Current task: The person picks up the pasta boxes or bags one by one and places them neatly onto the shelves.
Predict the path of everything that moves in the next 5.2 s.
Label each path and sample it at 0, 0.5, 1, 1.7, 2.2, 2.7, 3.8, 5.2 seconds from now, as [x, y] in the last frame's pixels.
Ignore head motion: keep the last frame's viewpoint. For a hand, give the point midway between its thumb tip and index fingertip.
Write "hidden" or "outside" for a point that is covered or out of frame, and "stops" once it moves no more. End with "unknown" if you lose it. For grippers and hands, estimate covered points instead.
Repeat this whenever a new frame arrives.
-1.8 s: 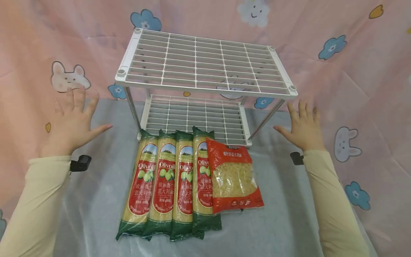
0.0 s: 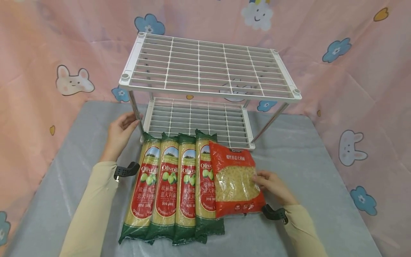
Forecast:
red bag of fusilli pasta: [237, 181] [237, 181] [237, 181] [237, 182] [237, 181] [238, 180] [228, 176] [198, 97]
right hand: [256, 176] [252, 174] [252, 174] [253, 173] [254, 172] [253, 167] [247, 160] [225, 71]

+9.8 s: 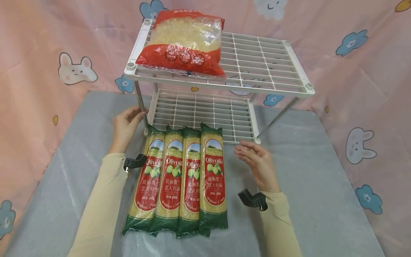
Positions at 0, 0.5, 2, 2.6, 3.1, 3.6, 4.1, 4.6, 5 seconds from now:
right hand: [246, 145] [248, 160] [227, 176] [226, 179] stops

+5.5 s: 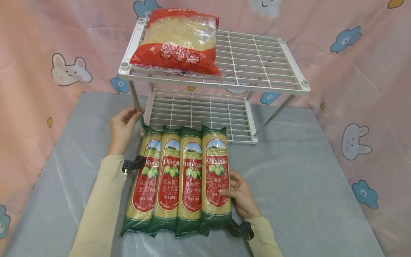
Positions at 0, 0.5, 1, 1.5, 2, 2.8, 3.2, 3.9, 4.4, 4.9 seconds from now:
green Olivoila spaghetti pack: [216, 178] [217, 179] [218, 179] [222, 179] [225, 178] [240, 165] [245, 146] [245, 105] [242, 67] [241, 57]
right hand: [227, 182] [227, 183] [229, 184] [233, 185] [237, 187] [254, 178] [259, 160] [261, 113] [257, 70] [252, 57]

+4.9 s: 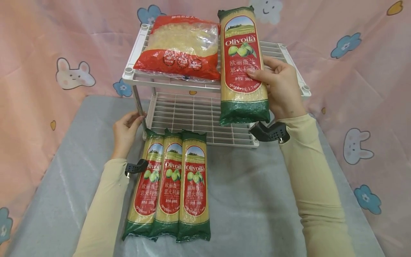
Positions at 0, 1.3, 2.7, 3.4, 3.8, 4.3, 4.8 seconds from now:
right hand: [253, 62] [249, 64] [270, 75] [273, 105] [256, 128] [240, 150] [224, 170]

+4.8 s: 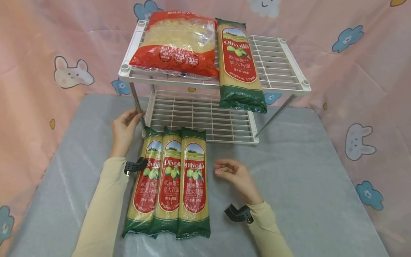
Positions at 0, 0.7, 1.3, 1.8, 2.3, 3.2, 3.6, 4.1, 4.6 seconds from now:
right hand: [222, 167] [217, 178] [213, 181] [212, 181] [210, 182] stops

